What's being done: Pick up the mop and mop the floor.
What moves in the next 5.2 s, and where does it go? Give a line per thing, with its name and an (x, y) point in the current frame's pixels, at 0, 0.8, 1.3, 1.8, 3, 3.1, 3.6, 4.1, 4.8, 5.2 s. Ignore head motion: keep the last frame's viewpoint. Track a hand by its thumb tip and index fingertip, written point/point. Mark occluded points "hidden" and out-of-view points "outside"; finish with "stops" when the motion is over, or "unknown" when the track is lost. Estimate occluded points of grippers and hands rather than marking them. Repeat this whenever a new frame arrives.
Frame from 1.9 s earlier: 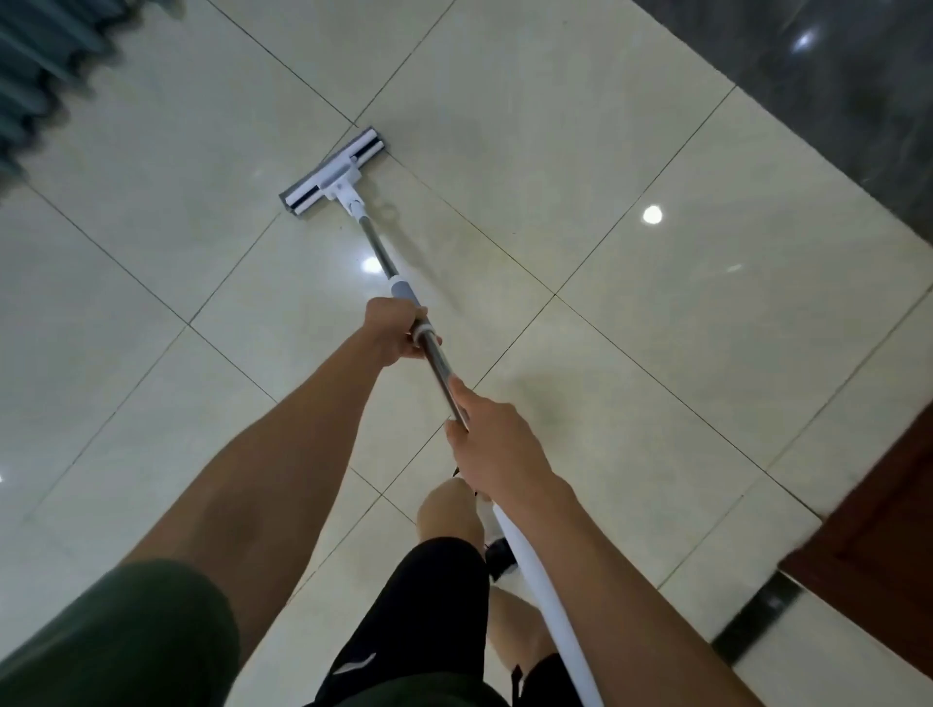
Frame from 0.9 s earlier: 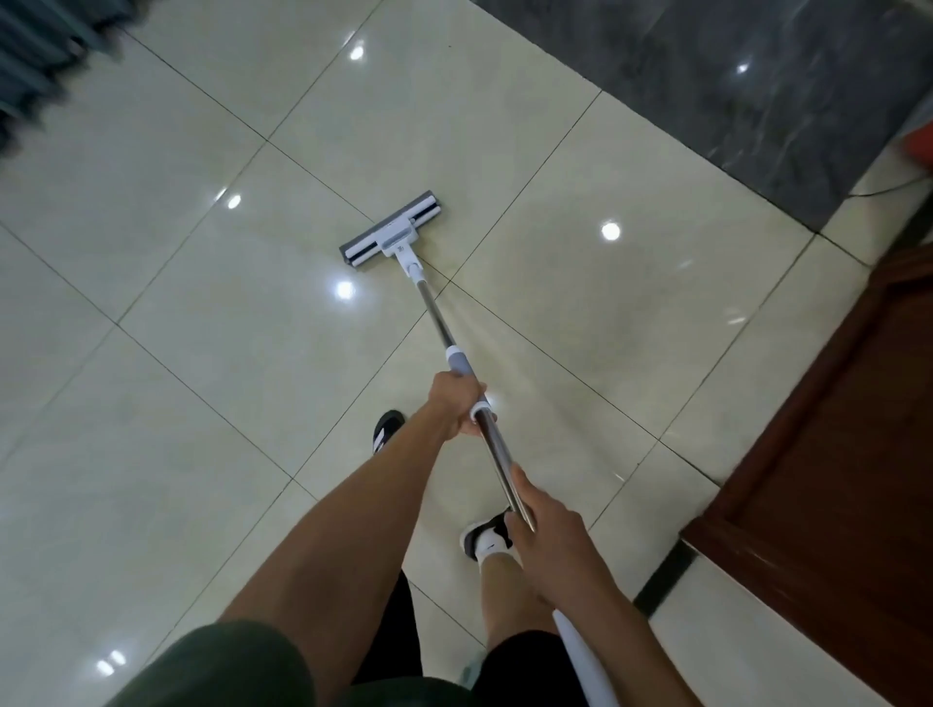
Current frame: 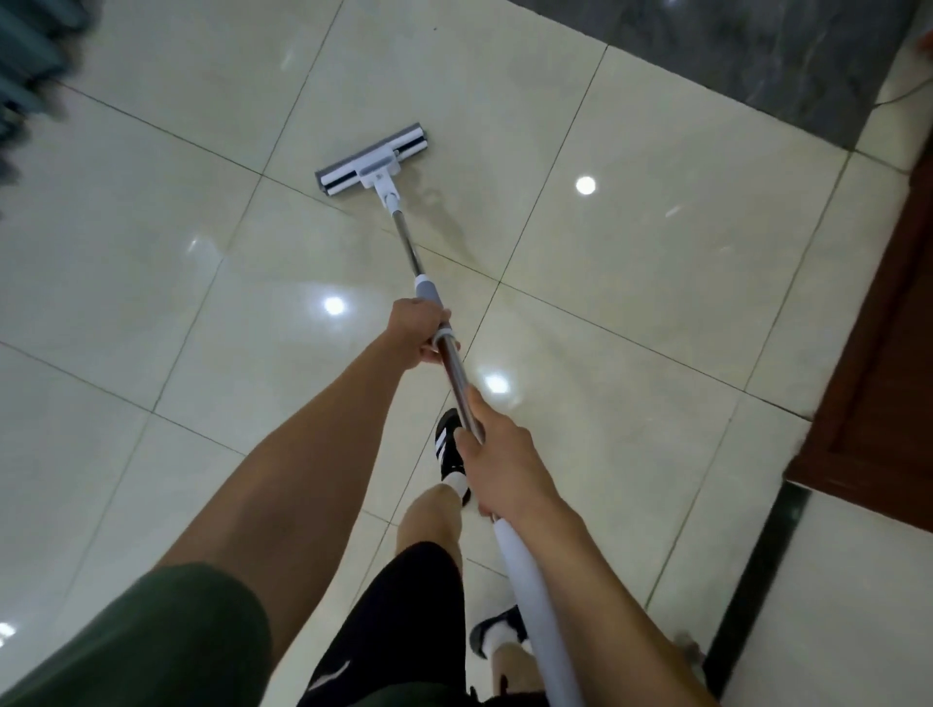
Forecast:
white mop with metal pole: (448, 346) outside (481, 693) (470, 400) (350, 582) (334, 621) (336, 631) (506, 438) (529, 382) (358, 539)
left hand: (448, 318)/(440, 321) (490, 660)/(485, 664) (492, 623)/(484, 616) (482, 367)/(476, 366) (393, 538)/(386, 538) (378, 574)/(372, 573) (381, 588)/(380, 564) (531, 408)/(526, 410) (559, 359)/(549, 367) (402, 518)/(400, 508)
right hand: (463, 424)/(469, 374) outside outside (447, 485)/(468, 446) (266, 690)/(315, 650) outside/(288, 695) outside (449, 500)/(479, 478) (469, 433)/(498, 418) (250, 605)/(289, 583)

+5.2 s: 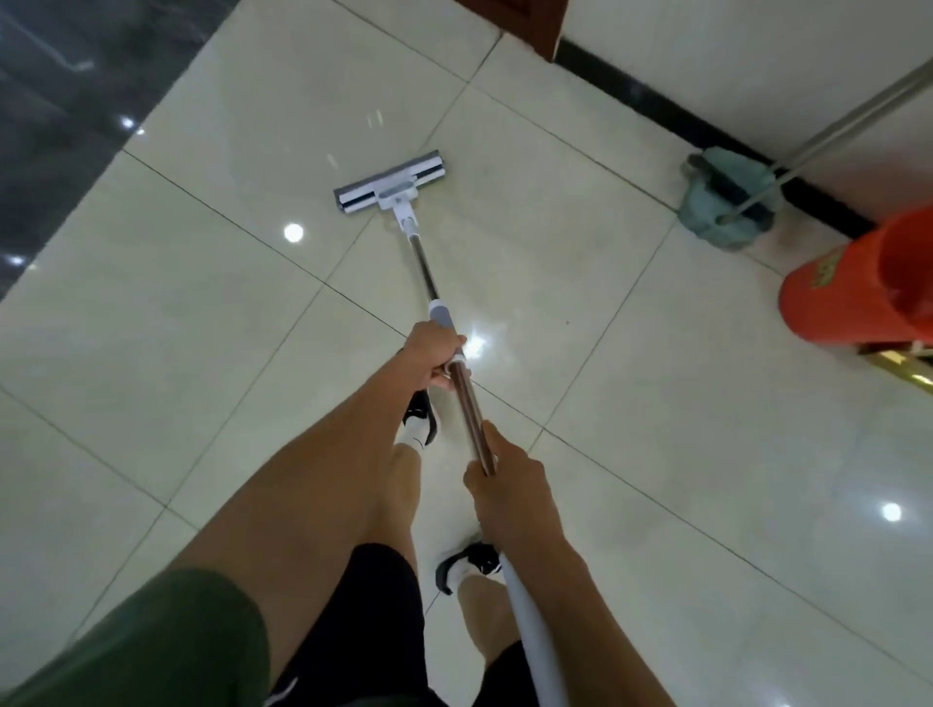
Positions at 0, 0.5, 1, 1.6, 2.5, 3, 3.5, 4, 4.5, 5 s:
white mop with metal pole: (459, 372) (499, 434) (450, 232) (406, 64) (489, 333) (381, 479) (420, 461) (504, 266) (477, 128) outside
left hand: (464, 342)/(456, 346) (495, 396)/(491, 397) (459, 219)/(449, 224) (418, 69)/(412, 71) (482, 312)/(472, 318) (382, 436)/(380, 442) (406, 429)/(403, 436) (467, 270)/(468, 277) (459, 188)/(423, 184) (568, 56)/(540, 73)
right hand: (477, 461)/(474, 429) (518, 537)/(509, 510) (457, 283)/(458, 270) (409, 80)/(414, 72) (545, 414)/(529, 394) (445, 598)/(426, 571) (512, 534)/(471, 504) (606, 232)/(571, 230) (565, 43)/(566, 28) outside

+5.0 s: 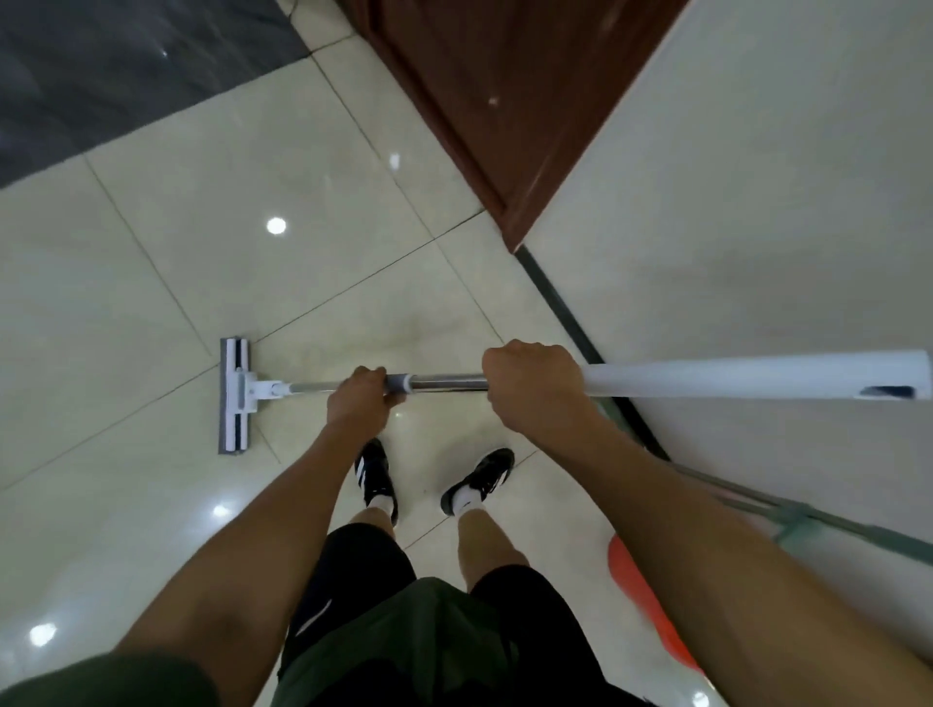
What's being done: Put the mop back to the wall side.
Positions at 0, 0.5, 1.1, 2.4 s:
white mop with metal pole: (423, 383) (608, 348) (797, 278) (902, 242)
left hand: (403, 393)/(382, 388) (566, 362)/(548, 355) (721, 304)/(688, 297) (827, 264)/(809, 264)
right hand: (501, 386)/(500, 378) (724, 346)/(721, 340) outside outside

